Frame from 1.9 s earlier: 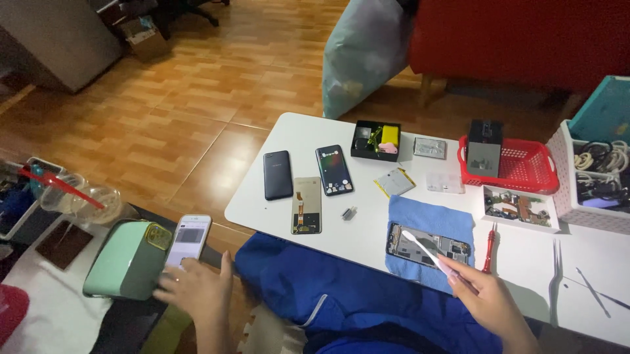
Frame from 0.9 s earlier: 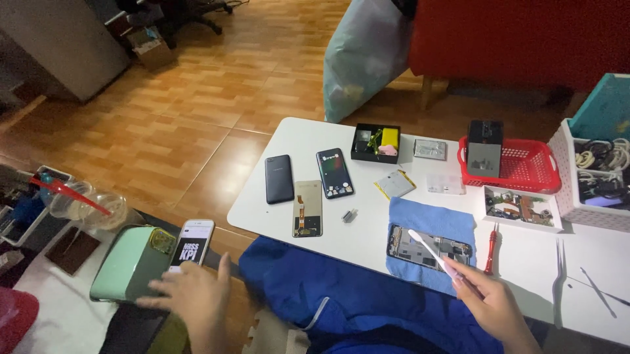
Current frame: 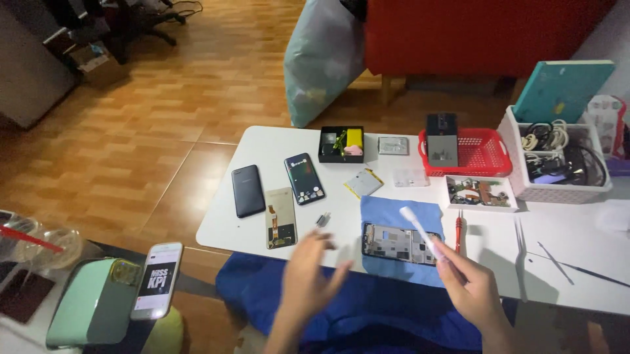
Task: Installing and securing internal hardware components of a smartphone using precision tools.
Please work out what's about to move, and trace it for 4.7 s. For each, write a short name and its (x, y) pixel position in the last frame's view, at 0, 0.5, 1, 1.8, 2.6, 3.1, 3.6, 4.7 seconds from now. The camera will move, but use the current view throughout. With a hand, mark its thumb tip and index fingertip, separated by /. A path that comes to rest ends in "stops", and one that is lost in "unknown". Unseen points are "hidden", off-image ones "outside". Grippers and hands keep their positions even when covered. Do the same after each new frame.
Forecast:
white and pink toothbrush: (429, 242) (397, 249) (399, 258) (445, 273) (461, 265) (430, 261) (405, 259) (396, 245)
left hand: (350, 262)/(334, 250) (379, 264)/(379, 263) (378, 267)/(379, 265) (377, 266)/(378, 265) (378, 268)/(379, 251) (378, 269)/(378, 250) stops
right hand: (440, 266)/(435, 242) (415, 262)/(398, 244) (415, 268)/(397, 256) (465, 285)/(450, 271) (473, 289)/(463, 266) (448, 281)/(434, 258) (418, 271)/(402, 255) (407, 254)/(393, 239)

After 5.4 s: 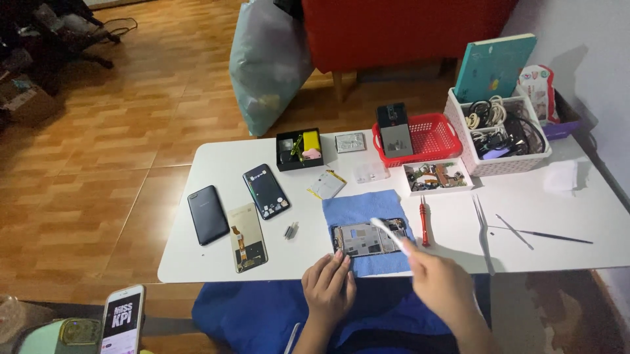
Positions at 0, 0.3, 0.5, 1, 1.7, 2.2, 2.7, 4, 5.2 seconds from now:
white and pink toothbrush: (400, 244) (390, 240) (352, 245) (385, 243) (413, 262) (436, 266) (410, 274) (387, 276) (400, 269)
right hand: (410, 261)/(401, 242) (404, 265)/(392, 235) (365, 259)/(353, 239) (397, 261)/(386, 241) (430, 279)/(413, 255) (454, 286)/(440, 263) (427, 293)/(417, 270) (406, 291)/(389, 269) (419, 284)/(403, 264)

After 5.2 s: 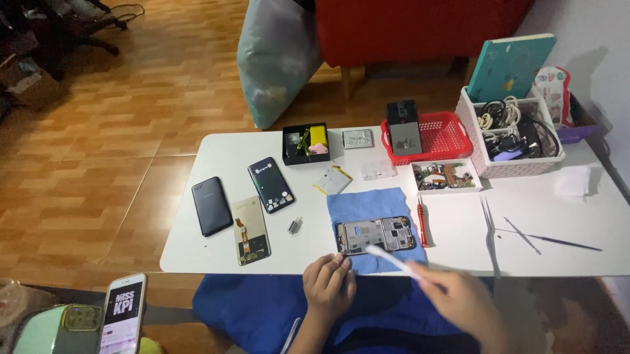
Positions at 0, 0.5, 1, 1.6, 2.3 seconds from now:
white and pink toothbrush: (405, 267) (423, 269) (386, 239) (371, 263) (388, 240)
right hand: (423, 284)/(408, 263) (444, 288)/(427, 266) (400, 255)/(387, 235) (386, 272)/(370, 255) (401, 260)/(391, 237)

